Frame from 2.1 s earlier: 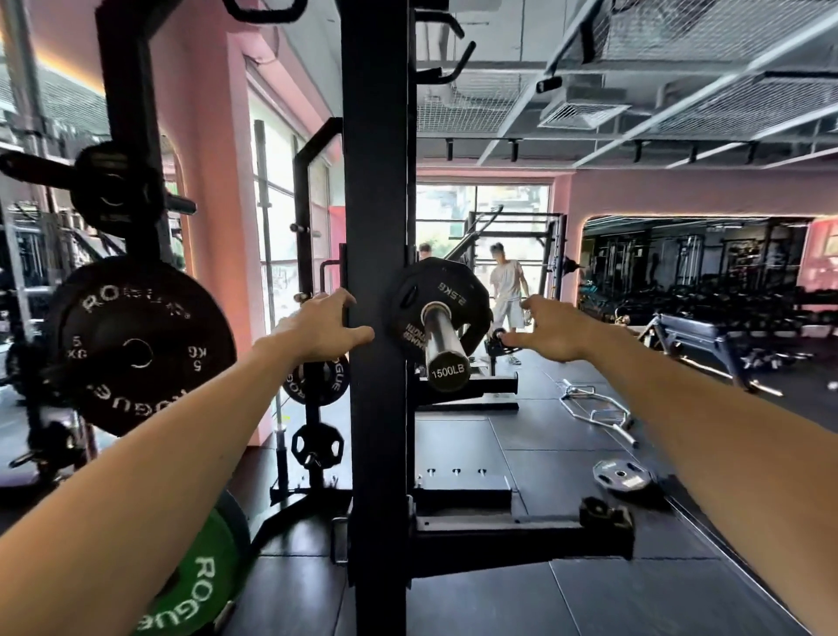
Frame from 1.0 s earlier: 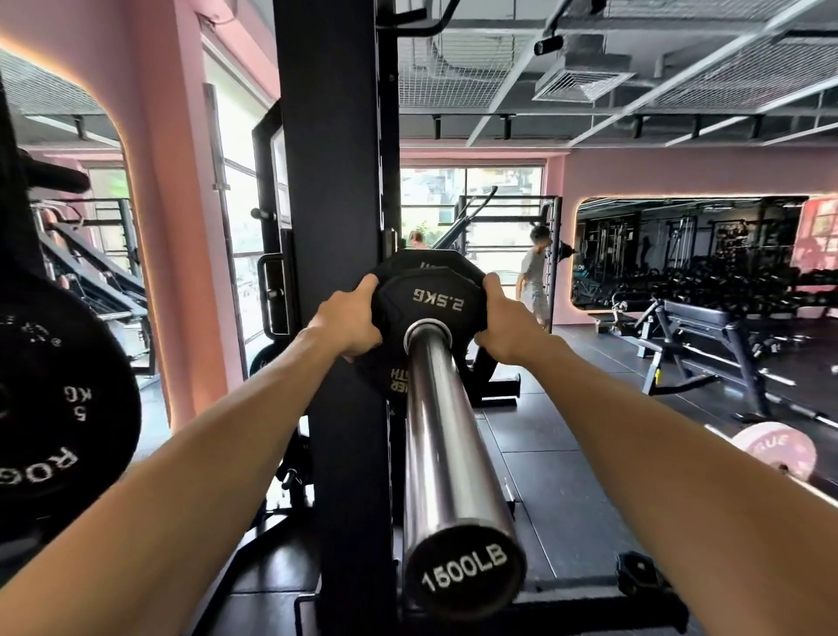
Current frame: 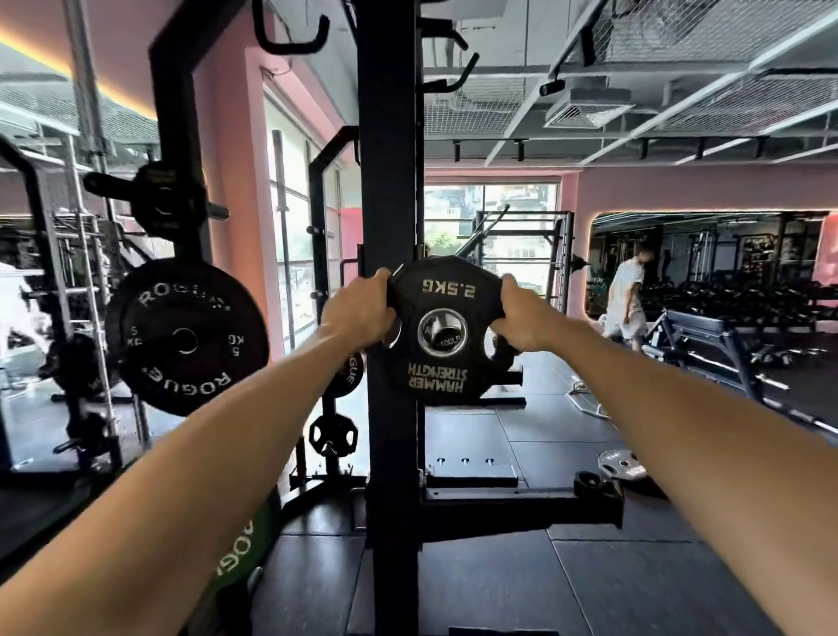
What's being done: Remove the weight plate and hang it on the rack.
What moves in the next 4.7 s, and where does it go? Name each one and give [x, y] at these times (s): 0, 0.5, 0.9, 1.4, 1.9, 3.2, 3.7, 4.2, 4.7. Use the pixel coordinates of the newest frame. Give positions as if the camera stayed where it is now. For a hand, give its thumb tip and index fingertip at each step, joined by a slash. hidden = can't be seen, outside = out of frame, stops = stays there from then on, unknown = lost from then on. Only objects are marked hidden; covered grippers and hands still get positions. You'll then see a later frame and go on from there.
black 2.5 kg Hammer Strength plate: [443, 332] [260, 317] [29, 313] outside [12, 237] [144, 196] [167, 201] [157, 199] [157, 199]
left hand: [380, 304]/[381, 282] [197, 286]/[195, 262] outside outside outside [111, 176]/[107, 168] [138, 183]/[133, 180] [135, 239]/[136, 218] [86, 289]/[90, 274]
right hand: [489, 321]/[495, 292] [320, 309]/[337, 270] [113, 304]/[122, 271] [40, 291]/[55, 266] [74, 237]/[83, 216] [174, 189]/[184, 166] [191, 186]/[200, 165] [188, 233]/[205, 208] [126, 278]/[173, 261]

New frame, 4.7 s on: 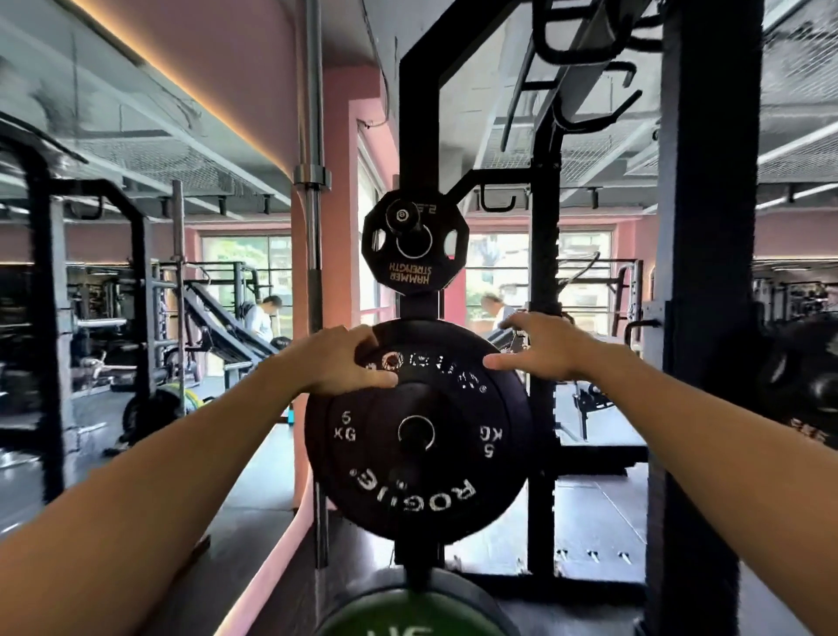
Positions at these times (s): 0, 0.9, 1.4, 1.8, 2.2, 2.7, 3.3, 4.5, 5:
black 5 kg Hammer Strength plate: [809, 384] [809, 384] [809, 384] [809, 384] [809, 384] [809, 384] [817, 388] outside outside
left hand: [399, 377]/[377, 349] [566, 620]/[444, 482] outside outside outside outside/[795, 331] [779, 360]/[762, 338] outside outside
right hand: [478, 362]/[496, 329] [779, 565]/[696, 424] outside outside outside outside outside outside outside

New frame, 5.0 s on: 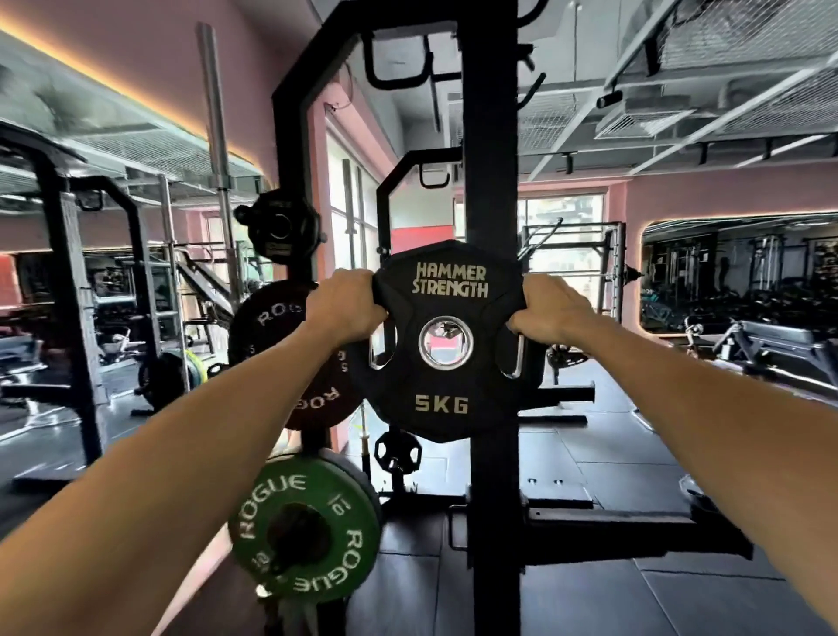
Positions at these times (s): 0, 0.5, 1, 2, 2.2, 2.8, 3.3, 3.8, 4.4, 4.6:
black 5 kg Hammer Strength plate: [445, 342] [291, 355] [239, 362] [271, 378] [280, 372] [301, 359] stops
left hand: [376, 307]/[372, 293] [223, 328]/[220, 317] [183, 339]/[185, 329] [232, 359]/[238, 349] [246, 357]/[240, 345] [273, 344]/[266, 337] [272, 348]/[262, 331] [257, 351]/[257, 333] [255, 366]/[252, 345] [297, 364]/[291, 339]
right hand: [513, 324]/[516, 310] [340, 338]/[346, 328] [278, 351]/[286, 342] [300, 366]/[306, 357] [309, 360]/[315, 347] [321, 347]/[338, 336] [314, 350]/[331, 332] [297, 350]/[308, 330] [323, 363]/[338, 330] [367, 365]/[381, 325]

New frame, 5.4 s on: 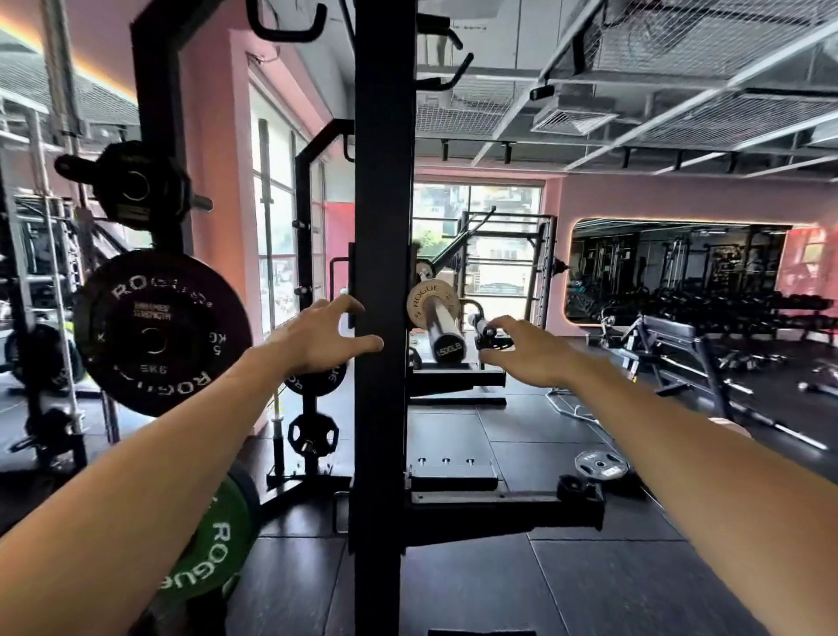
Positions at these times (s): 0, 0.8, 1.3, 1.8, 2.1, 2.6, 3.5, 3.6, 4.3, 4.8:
small white 0.5 kg Rogue plate: [432, 304] [432, 304] [433, 306] [435, 313] [440, 324] [435, 347] outside outside outside [34, 225]
left hand: [383, 341]/[363, 311] [406, 300]/[394, 292] [415, 300]/[409, 300] [413, 307]/[410, 305] [411, 316]/[410, 315] [384, 329]/[390, 326] outside outside outside [17, 211]/[18, 206]
right hand: [479, 350]/[487, 322] [463, 304]/[467, 296] [451, 306]/[454, 302] [456, 307]/[458, 310] [463, 318]/[465, 321] [469, 335]/[473, 335] outside outside outside [66, 219]/[85, 223]

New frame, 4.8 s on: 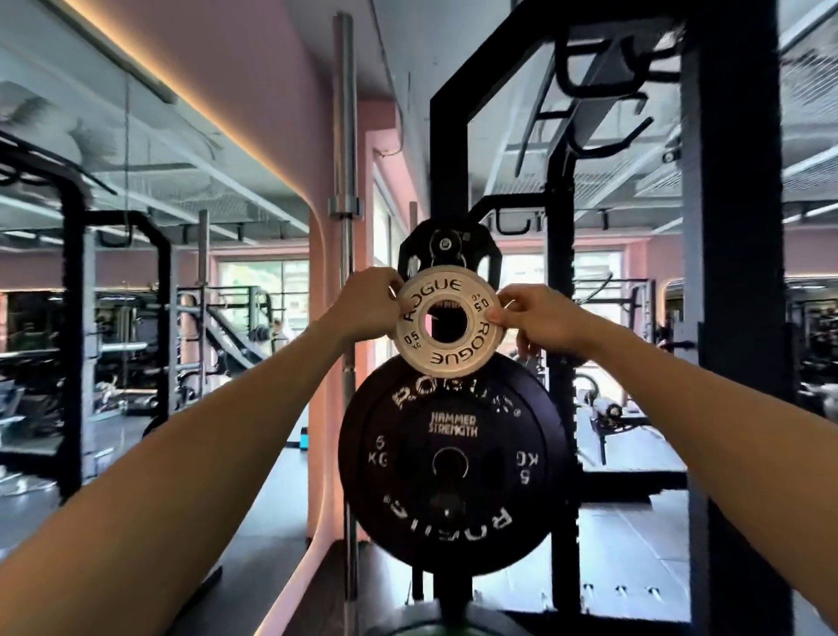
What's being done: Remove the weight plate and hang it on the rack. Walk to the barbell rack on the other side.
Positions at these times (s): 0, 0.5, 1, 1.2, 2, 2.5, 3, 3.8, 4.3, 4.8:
small white 0.5 kg Rogue plate: [446, 321] [448, 241] [445, 258] [446, 264] [444, 266] hidden hidden hidden hidden hidden
left hand: [409, 304]/[402, 297] [418, 225]/[411, 219] [424, 244]/[403, 237] [426, 255]/[409, 254] [552, 380]/[532, 376] outside unknown
right hand: [484, 312]/[489, 315] [484, 232]/[488, 240] [474, 249]/[486, 263] [472, 259]/[485, 273] [569, 387]/[590, 394] outside unknown

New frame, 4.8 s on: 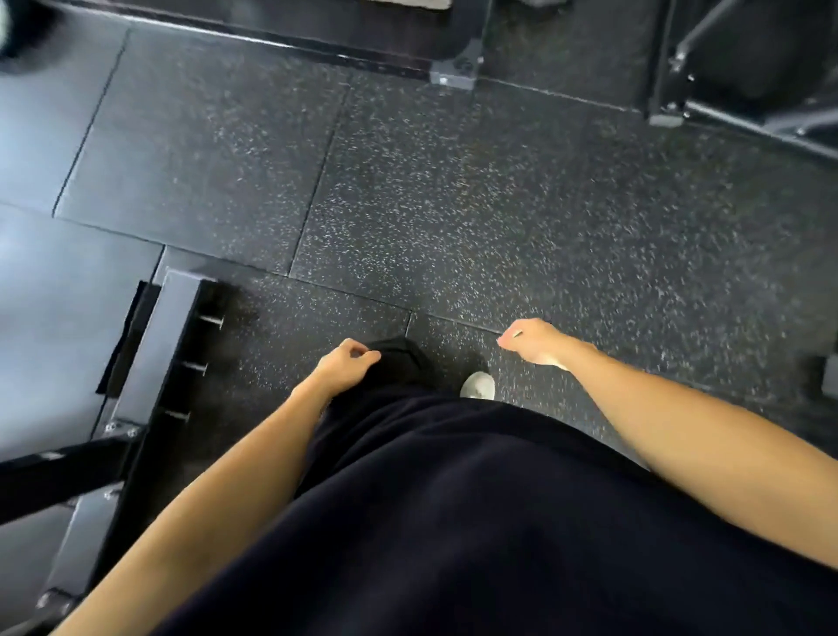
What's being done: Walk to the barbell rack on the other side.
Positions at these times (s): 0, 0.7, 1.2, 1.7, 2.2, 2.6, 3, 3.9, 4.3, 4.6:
left hand: [380, 352]/[370, 356] [236, 131]/[237, 149] [117, 24]/[130, 53] outside/[7, 21] outside outside outside outside outside outside
right hand: [502, 339]/[509, 343] [343, 88]/[347, 94] outside outside outside outside outside outside outside outside

